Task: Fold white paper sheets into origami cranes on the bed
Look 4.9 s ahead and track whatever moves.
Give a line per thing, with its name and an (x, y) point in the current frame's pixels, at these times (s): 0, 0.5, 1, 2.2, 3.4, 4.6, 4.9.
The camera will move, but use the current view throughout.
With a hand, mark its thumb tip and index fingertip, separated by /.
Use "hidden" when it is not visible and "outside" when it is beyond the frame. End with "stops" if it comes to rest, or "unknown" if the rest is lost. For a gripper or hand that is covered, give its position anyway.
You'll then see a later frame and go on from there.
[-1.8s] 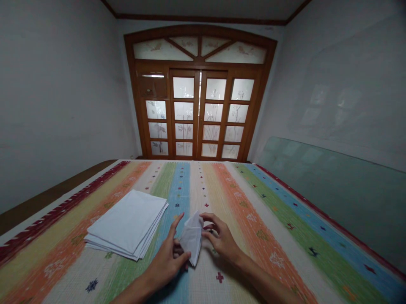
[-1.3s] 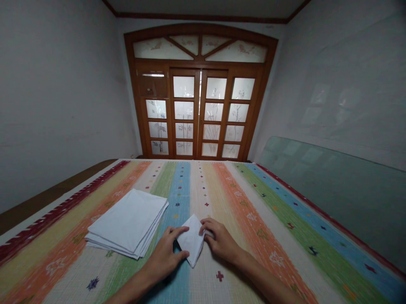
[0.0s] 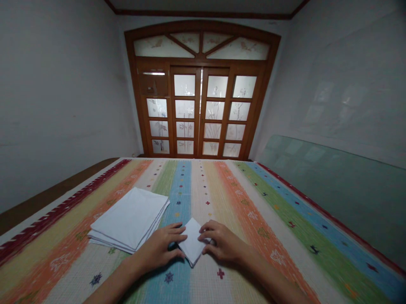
left hand: (185, 257)/(191, 240) (179, 243)/(189, 235) (180, 231)/(185, 231) (181, 230)/(182, 224) (178, 225)/(181, 219) (183, 227)/(184, 228) (187, 233)/(184, 232)
right hand: (204, 252)/(196, 243) (204, 240)/(197, 240) (203, 230)/(199, 232) (204, 228)/(198, 216) stops

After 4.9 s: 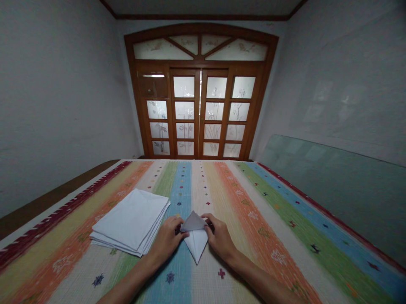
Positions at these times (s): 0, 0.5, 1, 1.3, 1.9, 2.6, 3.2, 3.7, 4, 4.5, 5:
folded white origami paper: (195, 236) (198, 237) (199, 239) (199, 240) (200, 244) (200, 245) (199, 239) (199, 242) (199, 244) stops
left hand: (188, 234)/(185, 232) (184, 240)/(186, 238) (187, 242)/(184, 242) (188, 243)/(185, 241) (189, 241)/(186, 241) (187, 243)/(185, 242) (191, 240)/(184, 243) (192, 243)/(191, 246) stops
right hand: (205, 225)/(199, 220) (207, 225)/(200, 219) (207, 226)/(200, 219) (202, 226)/(199, 221) (202, 229)/(199, 231) (203, 232)/(199, 226) (209, 231)/(202, 224) (205, 232)/(200, 222) (205, 231)/(200, 225) (203, 234)/(197, 228) (203, 232)/(199, 233)

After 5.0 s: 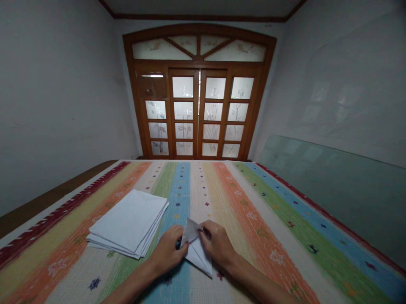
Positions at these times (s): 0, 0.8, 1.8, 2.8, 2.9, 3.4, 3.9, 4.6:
right hand: (201, 233)/(198, 234) (201, 230)/(196, 224) (198, 240)/(192, 226) (206, 245)/(196, 245) (207, 247)/(196, 248) (210, 256)/(199, 260) (206, 271)/(199, 274) (210, 277)/(201, 278)

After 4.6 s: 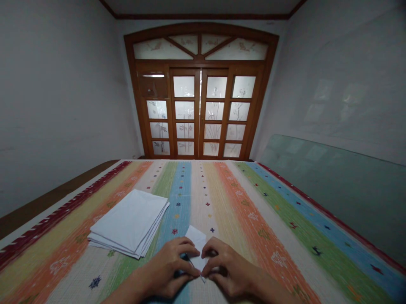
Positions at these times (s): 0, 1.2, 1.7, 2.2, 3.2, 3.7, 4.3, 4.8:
left hand: (193, 278)/(202, 280) (191, 260)/(194, 256) (192, 257)/(193, 260) (183, 244)/(189, 245) (189, 254)/(193, 239) (189, 253)/(192, 242) (189, 254)/(192, 248) (189, 254)/(197, 231)
right hand: (211, 278)/(201, 279) (202, 298)/(200, 282) (204, 273)/(201, 275) (215, 254)/(207, 259) (213, 248)/(205, 249) (208, 249)/(202, 244) (209, 244)/(204, 248) (209, 241)/(205, 239)

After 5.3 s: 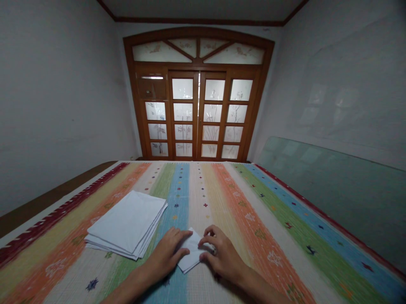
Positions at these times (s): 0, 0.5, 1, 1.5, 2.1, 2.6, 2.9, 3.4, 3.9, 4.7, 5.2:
left hand: (185, 250)/(192, 235) (183, 247)/(190, 238) (181, 255)/(187, 245) (184, 254)/(189, 234) (182, 247)/(186, 232) (182, 247)/(185, 233) (179, 253)/(184, 232) (178, 255)/(178, 245) (178, 253)/(178, 251) (173, 249)/(183, 255) (176, 254)/(184, 258)
right hand: (204, 256)/(198, 249) (213, 257)/(202, 265) (209, 250)/(201, 253) (202, 265)/(198, 239) (206, 255)/(202, 230) (207, 253)/(203, 238) (208, 251)/(205, 242) (209, 246)/(205, 245) (207, 259)/(202, 253) (215, 249)/(202, 251) (217, 253)/(202, 252)

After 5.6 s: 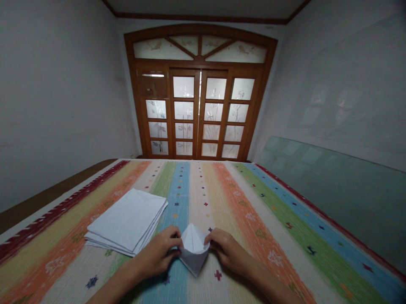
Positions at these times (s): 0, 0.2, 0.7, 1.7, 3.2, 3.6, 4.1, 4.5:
folded white origami paper: (193, 250) (194, 252) (193, 255) (194, 260) stops
left hand: (178, 253)/(183, 258) (177, 260)/(180, 260) (178, 262)/(178, 262) (173, 266)/(179, 266) (176, 257)/(186, 261) (178, 255)/(184, 256) (180, 255)/(187, 259) (181, 267)/(187, 263)
right hand: (213, 246)/(204, 247) (215, 249)/(207, 252) (212, 257)/(208, 259) (211, 267)/(206, 266) (212, 255)/(204, 258) (208, 253)/(201, 252) (208, 253)/(201, 255) (212, 266)/(204, 268)

